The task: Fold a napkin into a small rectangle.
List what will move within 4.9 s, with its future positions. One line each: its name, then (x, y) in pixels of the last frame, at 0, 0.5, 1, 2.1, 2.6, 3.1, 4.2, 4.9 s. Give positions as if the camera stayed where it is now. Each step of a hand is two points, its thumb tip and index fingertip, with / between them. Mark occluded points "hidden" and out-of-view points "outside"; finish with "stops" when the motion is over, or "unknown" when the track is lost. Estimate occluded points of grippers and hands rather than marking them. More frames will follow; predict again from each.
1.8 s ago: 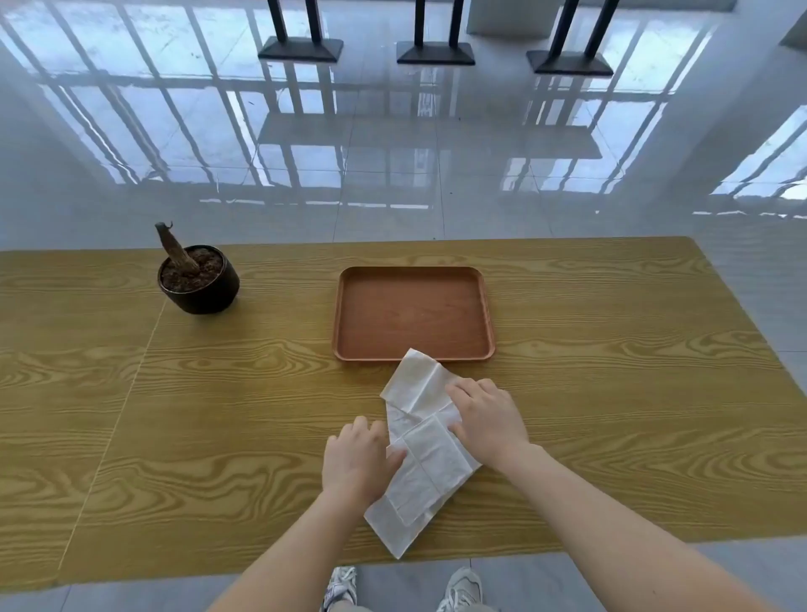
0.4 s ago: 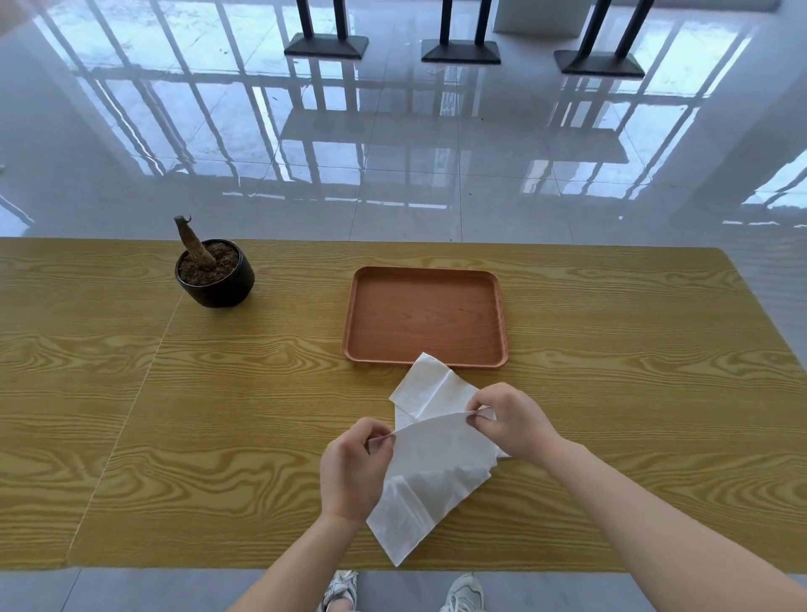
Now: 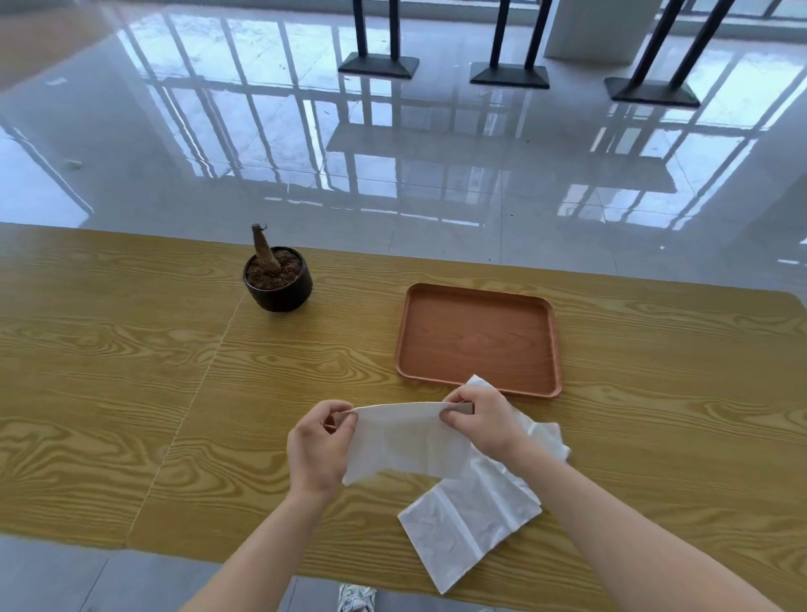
white paper napkin: (401, 439) (359, 421) (361, 421) (355, 415) (356, 416) (359, 419) (356, 423) (357, 432)
left hand: (355, 415)/(354, 411) (320, 391)/(315, 376) (314, 448)/(318, 421) (316, 458)/(304, 418) (335, 452)/(337, 433) (340, 397)/(329, 374) (332, 403)/(335, 398) (328, 444)/(335, 434)
right hand: (443, 413)/(443, 414) (399, 403)/(405, 388) (406, 412)/(423, 385) (375, 460)/(374, 431) (379, 423)/(379, 419) (381, 383)/(386, 381) (383, 380)/(379, 384) (381, 418)/(380, 422)

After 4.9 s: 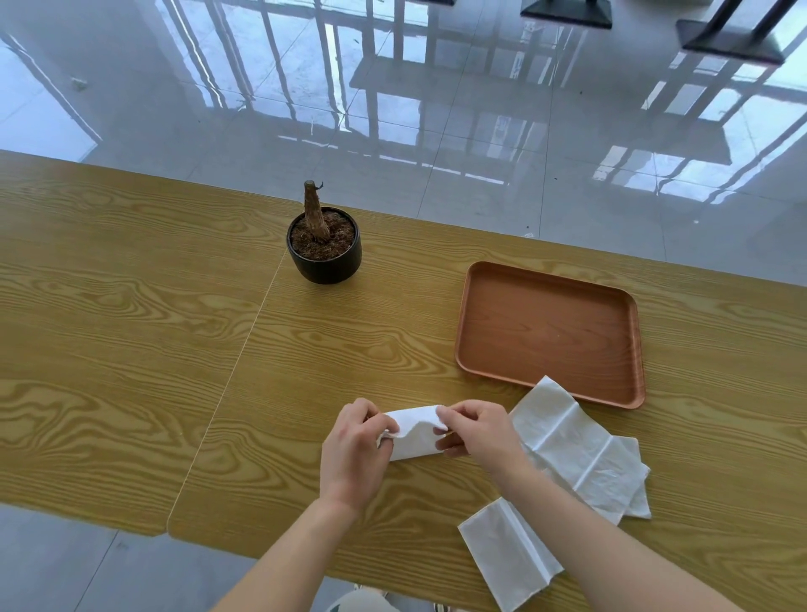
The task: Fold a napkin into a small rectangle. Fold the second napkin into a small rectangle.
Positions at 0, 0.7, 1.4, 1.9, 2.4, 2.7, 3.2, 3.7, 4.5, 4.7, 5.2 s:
white paper napkin: (415, 433) (411, 438) (415, 444) (418, 444) (413, 429) (412, 413) (406, 378) stops
white paper napkin: (520, 540) (520, 540) (520, 540) (520, 540) (520, 540) (520, 540) (520, 540) (520, 540) (520, 540) (520, 540) (630, 603)
left hand: (382, 442)/(392, 434) (373, 462)/(378, 463) (394, 435)/(380, 447) (385, 450)/(387, 453) (388, 442)/(390, 451) (387, 426)/(390, 431) (384, 388)/(382, 392) (405, 408)/(402, 366) (424, 463)/(429, 436) (471, 509)/(470, 488) (500, 544)/(484, 521)
right hand: (443, 420)/(442, 423) (437, 440)/(447, 428) (444, 429)/(453, 429) (434, 445)/(438, 459) (421, 451)/(437, 446) (428, 435)/(432, 425) (425, 387)/(427, 379) (414, 388)/(418, 364) (521, 461)/(517, 445) (569, 524)/(565, 509) (580, 548)/(577, 527)

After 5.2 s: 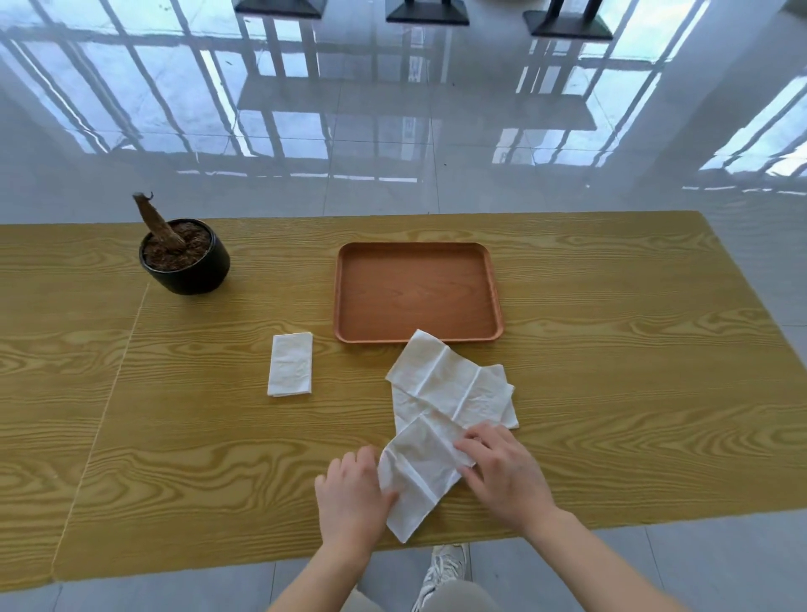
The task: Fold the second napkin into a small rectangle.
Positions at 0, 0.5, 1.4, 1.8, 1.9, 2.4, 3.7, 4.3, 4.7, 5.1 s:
white paper napkin: (425, 469) (383, 464) (331, 427) (320, 427) (321, 427) (320, 455) (307, 458) (308, 461) (329, 464) (330, 463)
left hand: (394, 485)/(379, 470) (327, 470)/(326, 473) (268, 467)/(291, 452) (295, 480)/(301, 454) (314, 484)/(318, 457) (316, 509)/(321, 484) (333, 478)/(325, 507) (339, 498)/(330, 496) (329, 505)/(325, 500) (316, 441)/(296, 415)
right hand: (463, 466)/(459, 450) (465, 439)/(468, 420) (412, 457)/(407, 451) (392, 443)/(379, 428) (389, 447)/(374, 428) (384, 446)/(382, 429) (369, 442)/(371, 412) (367, 455)/(357, 446) (368, 491)/(367, 489) (366, 422)/(364, 399)

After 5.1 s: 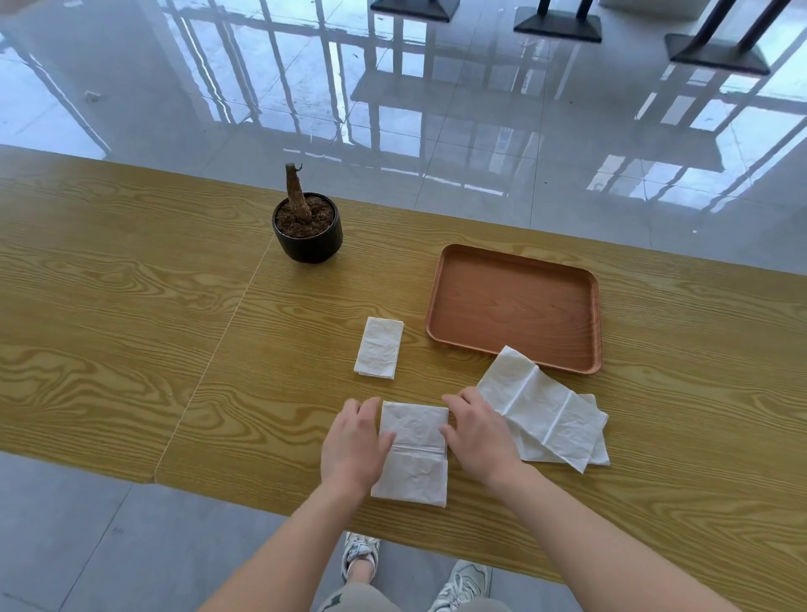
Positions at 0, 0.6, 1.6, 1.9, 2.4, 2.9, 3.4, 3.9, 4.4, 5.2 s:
white paper napkin: (412, 452) (413, 453) (416, 462) (416, 466) (412, 467) (417, 468) (418, 469) (412, 469) (414, 469) (423, 400)
left hand: (391, 427)/(377, 397) (393, 420)/(390, 403) (390, 452)/(394, 445) (383, 473)/(387, 465) (369, 492)/(381, 480) (411, 518)/(399, 457) (412, 524)/(399, 460) (391, 497)/(382, 493) (380, 492)/(381, 484) (421, 429)/(419, 429)
right hand: (442, 422)/(443, 399) (440, 425)/(443, 423) (441, 444)/(436, 440) (438, 461)/(436, 460) (431, 489)/(435, 481) (432, 497)/(432, 451) (432, 523)/(437, 466) (436, 461)/(437, 454) (441, 450)/(434, 451) (437, 417)/(439, 415)

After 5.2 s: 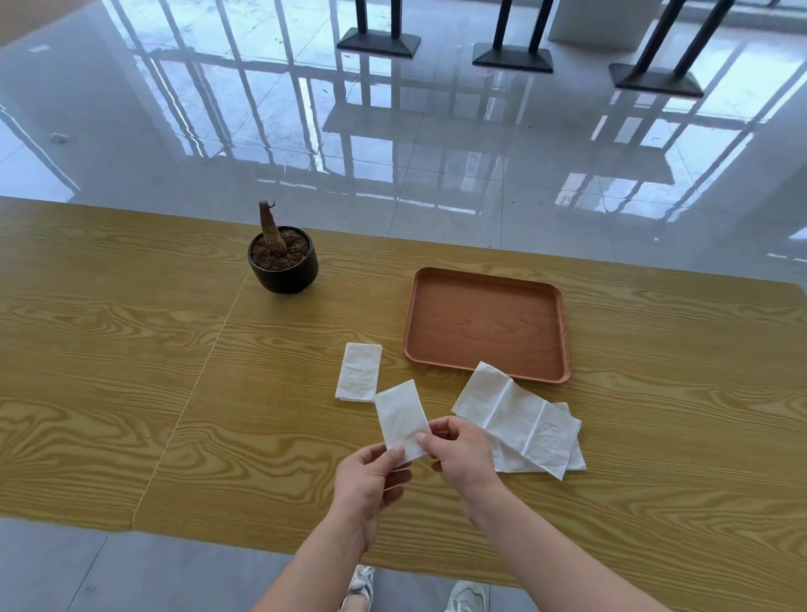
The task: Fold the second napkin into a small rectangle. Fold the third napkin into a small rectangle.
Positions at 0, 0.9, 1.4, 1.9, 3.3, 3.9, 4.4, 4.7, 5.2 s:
white paper napkin: (403, 421) (359, 362) (357, 369) stops
white paper napkin: (517, 419) (517, 419) (517, 419) (517, 419) (511, 415) (515, 416) (518, 416) (499, 408) (425, 465)
left hand: (403, 450)/(402, 450) (342, 375)/(344, 374) (342, 380)/(343, 380) (343, 381)/(340, 381) (483, 377)/(463, 373) (490, 381)/(489, 378) (498, 376)/(502, 381) (455, 377)/(463, 377) (351, 465)/(376, 451)
right hand: (418, 436)/(420, 435) (370, 371)/(371, 383) (370, 377)/(371, 386) (374, 379)/(377, 377) (536, 417)/(550, 399) (532, 421)/(548, 401) (538, 421)/(546, 386) (530, 418)/(531, 416) (471, 515)/(463, 508)

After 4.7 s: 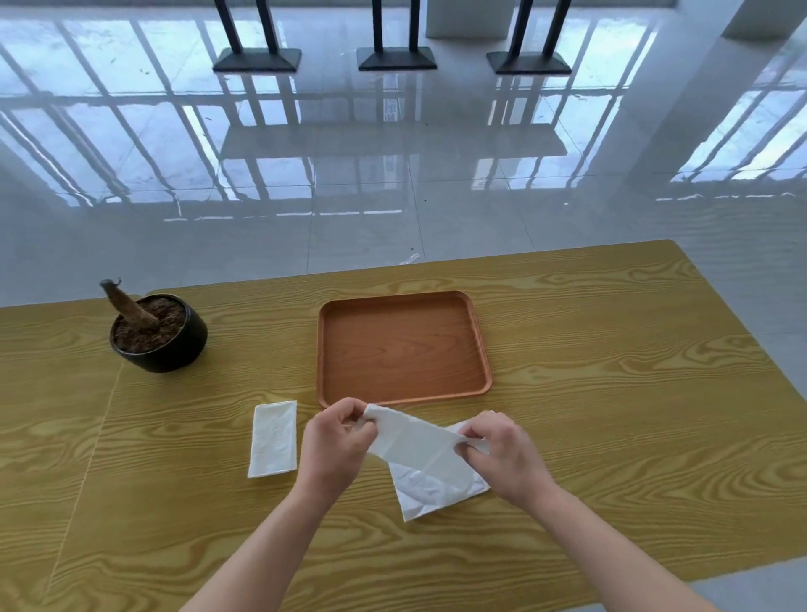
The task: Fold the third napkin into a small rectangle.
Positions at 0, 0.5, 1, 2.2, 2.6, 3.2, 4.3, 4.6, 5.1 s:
white paper napkin: (422, 444) (359, 528) (365, 525) (390, 514) (393, 518) (391, 523) (388, 507) stops
white paper napkin: (435, 486) (435, 486) (460, 463) (509, 461) stops
left hand: (369, 426)/(375, 426) (278, 554)/(302, 528) (367, 569)/(365, 542) outside/(394, 588) (387, 593)/(382, 600) (393, 608)/(386, 570) (388, 586)/(392, 553) (382, 571)/(382, 545) (363, 482)/(344, 461)
right hand: (456, 445)/(456, 444) (417, 568)/(405, 567) (463, 504)/(460, 460) outside/(433, 571) outside/(429, 569) (451, 562)/(431, 558) (426, 546)/(415, 537) (436, 541)/(425, 529) (400, 464)/(396, 438)

